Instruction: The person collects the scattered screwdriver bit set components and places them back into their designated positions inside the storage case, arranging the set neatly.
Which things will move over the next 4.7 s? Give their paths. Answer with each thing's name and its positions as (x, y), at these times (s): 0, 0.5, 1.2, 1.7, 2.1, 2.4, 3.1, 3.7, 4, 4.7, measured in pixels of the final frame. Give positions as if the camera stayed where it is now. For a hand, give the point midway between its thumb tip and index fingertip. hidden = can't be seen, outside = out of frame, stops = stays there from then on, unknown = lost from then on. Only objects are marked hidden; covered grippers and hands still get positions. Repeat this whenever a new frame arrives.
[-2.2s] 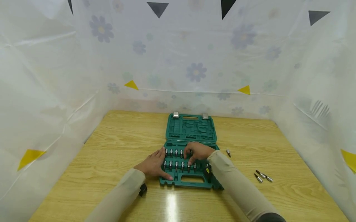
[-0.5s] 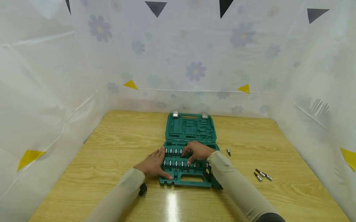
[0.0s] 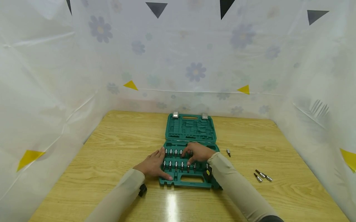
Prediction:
right hand: (186, 161) (186, 162) (188, 161) (198, 156) (209, 152) (218, 148) (227, 149) (230, 152) (233, 153) (235, 156)

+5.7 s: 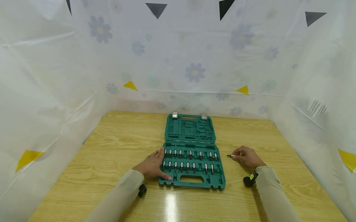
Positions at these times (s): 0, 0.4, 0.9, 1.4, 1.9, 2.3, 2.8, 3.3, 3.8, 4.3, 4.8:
silver socket bit with dark tip: (231, 156) (230, 154) (228, 152) (225, 151) (221, 152) (216, 153) (211, 154) (206, 156) (203, 160) (200, 164) (200, 165)
right hand: (234, 157) (233, 155) (231, 152) (228, 151) (223, 151) (218, 153) (212, 155) (208, 157) (204, 161) (201, 165) (201, 165)

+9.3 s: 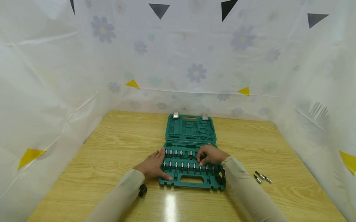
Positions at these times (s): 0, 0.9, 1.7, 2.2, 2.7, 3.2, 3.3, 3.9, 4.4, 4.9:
right hand: (201, 165) (200, 165) (204, 162) (212, 159) (223, 159) (236, 162) (240, 163) (258, 169) (265, 175) (266, 178)

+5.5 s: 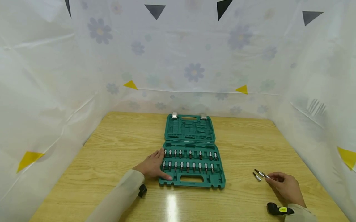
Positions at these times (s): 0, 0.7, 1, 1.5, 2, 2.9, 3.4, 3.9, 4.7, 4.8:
silver socket bit with dark tip: (267, 176) (267, 176) (267, 176) (267, 175) (266, 172) (250, 161) (237, 157) (227, 154) (215, 151) (213, 151)
right hand: (268, 177) (270, 177) (270, 176) (271, 176) (270, 173) (254, 162) (241, 158) (229, 154) (216, 151) (215, 151)

